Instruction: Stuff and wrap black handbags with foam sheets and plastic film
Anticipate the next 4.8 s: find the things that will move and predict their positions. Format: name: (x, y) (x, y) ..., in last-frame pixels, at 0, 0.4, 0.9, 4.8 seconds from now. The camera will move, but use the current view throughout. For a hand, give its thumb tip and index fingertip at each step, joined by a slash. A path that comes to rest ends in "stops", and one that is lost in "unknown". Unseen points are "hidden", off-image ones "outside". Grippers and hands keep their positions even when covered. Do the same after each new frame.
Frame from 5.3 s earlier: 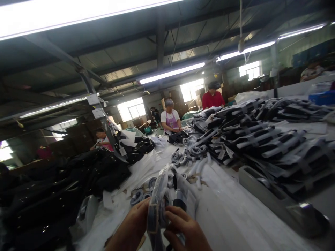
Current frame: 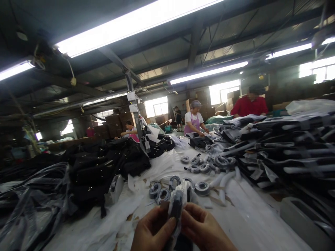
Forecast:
black handbag wrapped in foam and film: (181, 222) (182, 223) (180, 231) (181, 219)
small wrapping strip: (172, 206) (172, 211) (172, 213) (177, 210)
left hand: (177, 218)/(177, 211) (178, 219)/(175, 206) (169, 219)/(172, 207) (181, 215)/(178, 209)
right hand: (181, 211)/(175, 209) (175, 213)/(172, 208) (174, 215)/(171, 210) (179, 215)/(184, 230)

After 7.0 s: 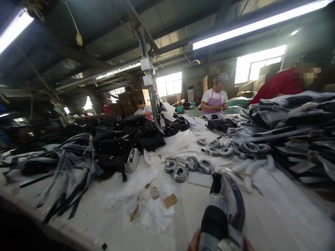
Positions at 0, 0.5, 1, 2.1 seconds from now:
small wrapping strip: hidden (156, 193) (169, 190) (271, 216)

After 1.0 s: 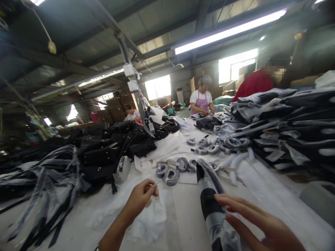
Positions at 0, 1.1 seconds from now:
small wrapping strip: (156, 195) (232, 209)
left hand: (157, 184)/(157, 189) (254, 183)/(235, 162)

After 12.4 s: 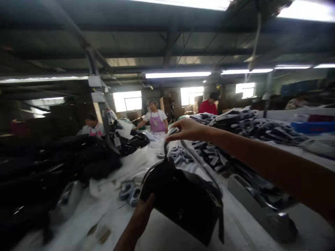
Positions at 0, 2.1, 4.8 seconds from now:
black handbag with gold clasp: (181, 202) outside (192, 246)
left hand: (152, 190)/(147, 178) outside outside
right hand: (166, 140)/(174, 138) (100, 239)/(96, 232) outside/(209, 235)

